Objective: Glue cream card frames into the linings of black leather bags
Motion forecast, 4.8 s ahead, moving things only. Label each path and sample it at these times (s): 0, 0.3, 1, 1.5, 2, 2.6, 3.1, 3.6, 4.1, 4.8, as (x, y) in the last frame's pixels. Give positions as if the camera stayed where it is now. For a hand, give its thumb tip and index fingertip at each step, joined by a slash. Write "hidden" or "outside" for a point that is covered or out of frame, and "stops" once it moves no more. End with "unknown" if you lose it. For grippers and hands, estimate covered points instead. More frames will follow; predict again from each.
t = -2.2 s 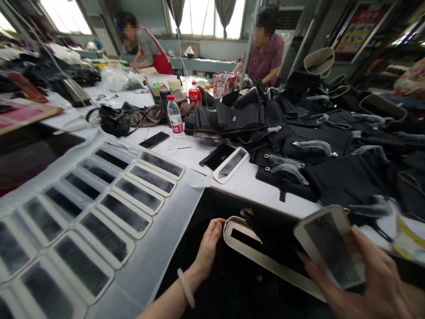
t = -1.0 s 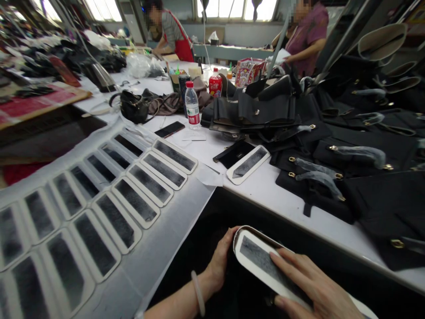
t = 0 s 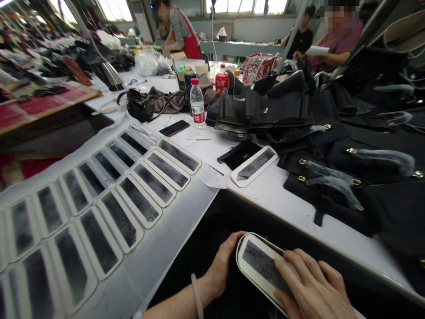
cream card frame with dark centre: (292, 287) (288, 282) (281, 278) (289, 283) (293, 290) (295, 293) (296, 291) (295, 290) (293, 286) (300, 292)
black leather bag: (280, 292) (278, 287) (274, 282) (280, 286) (281, 292) (282, 294) (284, 291) (285, 289) (285, 286) (290, 292)
left hand: (234, 235)/(250, 239) (234, 235)/(249, 236) (232, 237)/(245, 234) (235, 237)/(247, 233) (234, 234)/(250, 240) (240, 240)/(249, 236) (241, 241)/(250, 237) (244, 247)/(253, 238) (245, 248)/(251, 238) (239, 237)/(248, 232)
right hand: (290, 283)/(279, 265) (285, 283)/(264, 257) (260, 276)/(250, 253) (260, 272)/(248, 248) (261, 277)/(248, 250) (262, 279)/(248, 249) (264, 276)/(248, 246) (263, 277)/(248, 247) (262, 275)/(248, 246) (261, 273)/(248, 246)

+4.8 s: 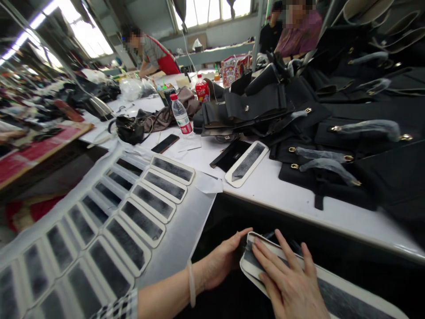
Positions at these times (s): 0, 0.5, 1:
cream card frame with dark centre: (309, 282) (302, 276) (316, 288)
black leather bag: (300, 284) (294, 277) (308, 291)
left hand: (241, 237)/(251, 231) (249, 244)/(254, 233) (249, 243)/(254, 227)
right hand: (269, 270)/(251, 245) (270, 270)/(251, 246) (260, 260)/(248, 236)

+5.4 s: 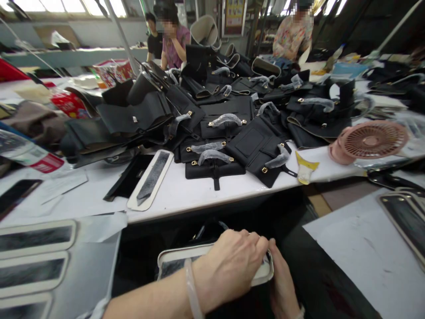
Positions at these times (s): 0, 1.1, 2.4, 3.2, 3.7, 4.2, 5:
black leather bag: (214, 264) (214, 282) (212, 281) (214, 279) (211, 276) (210, 277) (210, 267)
left hand: (251, 260)/(260, 255) (261, 245)/(265, 247) (261, 247)/(265, 245) (262, 247)/(261, 246) (260, 246)/(260, 247) (257, 245)/(262, 250) (207, 237)/(216, 219)

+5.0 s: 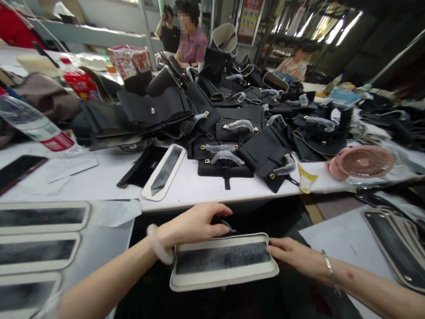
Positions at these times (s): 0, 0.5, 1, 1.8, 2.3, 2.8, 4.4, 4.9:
black leather bag: (224, 259) (221, 253) (223, 257) (224, 260) (222, 265) (219, 262) (227, 247) (227, 245)
left hand: (228, 230)/(233, 215) (176, 247)/(184, 236) (176, 251)/(183, 236) (213, 245)/(214, 230) (213, 246)/(209, 230) (208, 247)/(208, 229) (242, 240)/(248, 245) (246, 245)/(256, 239)

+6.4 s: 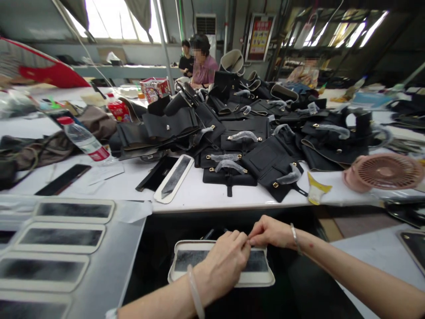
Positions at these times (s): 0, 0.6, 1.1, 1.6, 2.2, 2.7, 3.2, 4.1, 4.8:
cream card frame with dark centre: (221, 262) (224, 262) (227, 264) (227, 265) (222, 265) (207, 265) (215, 266) (202, 266) (212, 263)
black leather bag: (221, 259) (224, 262) (225, 260) (225, 261) (221, 261) (206, 263) (214, 264) (202, 264) (211, 253)
left hand: (242, 256)/(247, 253) (232, 246)/(232, 248) (189, 222)/(191, 226) (203, 241)/(204, 237) (203, 235)/(205, 238) unknown
right hand: (250, 244)/(247, 245) (219, 224)/(227, 234) (214, 225)/(221, 240) (208, 234)/(210, 242) (200, 239)/(199, 241) (189, 239)/(186, 241) (182, 245)/(182, 243) (184, 245)/(176, 238) (212, 244)/(205, 236)

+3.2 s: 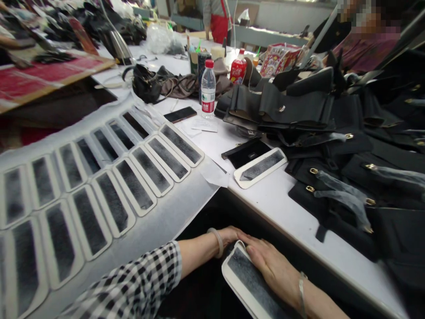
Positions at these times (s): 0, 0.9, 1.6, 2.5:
cream card frame with dark centre: (259, 292) (260, 293) (274, 302) (282, 311)
black leather bag: (259, 289) (260, 289) (276, 289) (283, 290)
left hand: (253, 232)/(253, 240) (240, 251)/(245, 241) (244, 253)/(253, 240) (235, 245)/(244, 240)
right hand: (247, 247)/(236, 236) (246, 247)/(235, 227) (280, 280)/(265, 254) (310, 300)/(286, 280)

